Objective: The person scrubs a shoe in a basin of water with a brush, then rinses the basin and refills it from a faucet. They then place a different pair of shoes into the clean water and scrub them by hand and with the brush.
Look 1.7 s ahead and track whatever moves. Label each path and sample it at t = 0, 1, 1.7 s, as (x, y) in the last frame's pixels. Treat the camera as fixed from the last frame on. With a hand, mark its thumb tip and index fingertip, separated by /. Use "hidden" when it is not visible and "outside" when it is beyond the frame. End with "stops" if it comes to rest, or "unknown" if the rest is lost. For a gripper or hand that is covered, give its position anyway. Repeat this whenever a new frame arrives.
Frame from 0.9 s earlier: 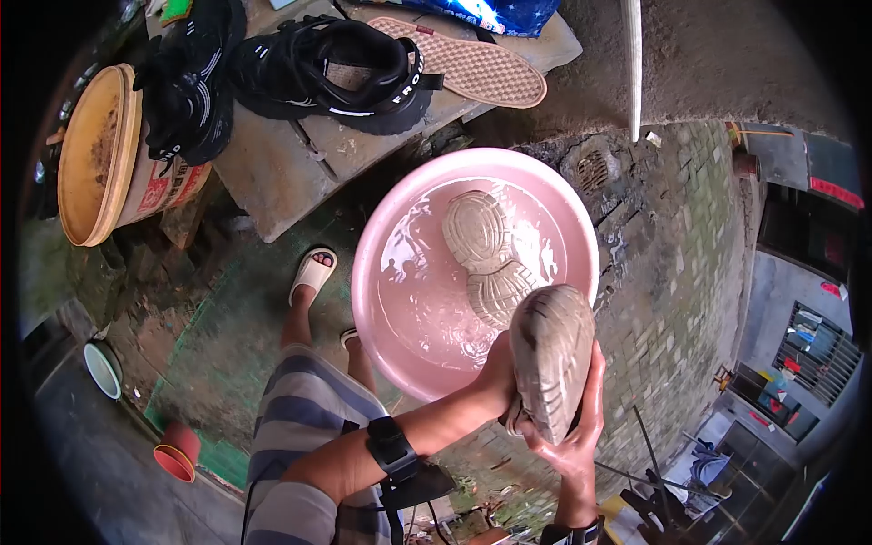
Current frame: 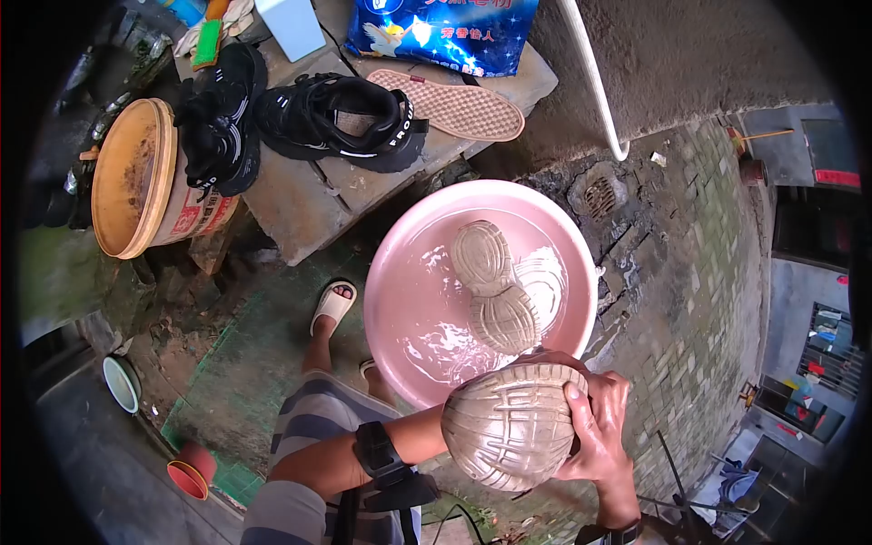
grey and beige sneaker: (515, 422) (602, 388) (630, 373)
left hand: (546, 392)/(583, 382) (536, 359)/(557, 352) (572, 387)/(576, 385)
right hand: (530, 457)/(563, 386) (580, 429)/(607, 384) (657, 389)/(634, 356)

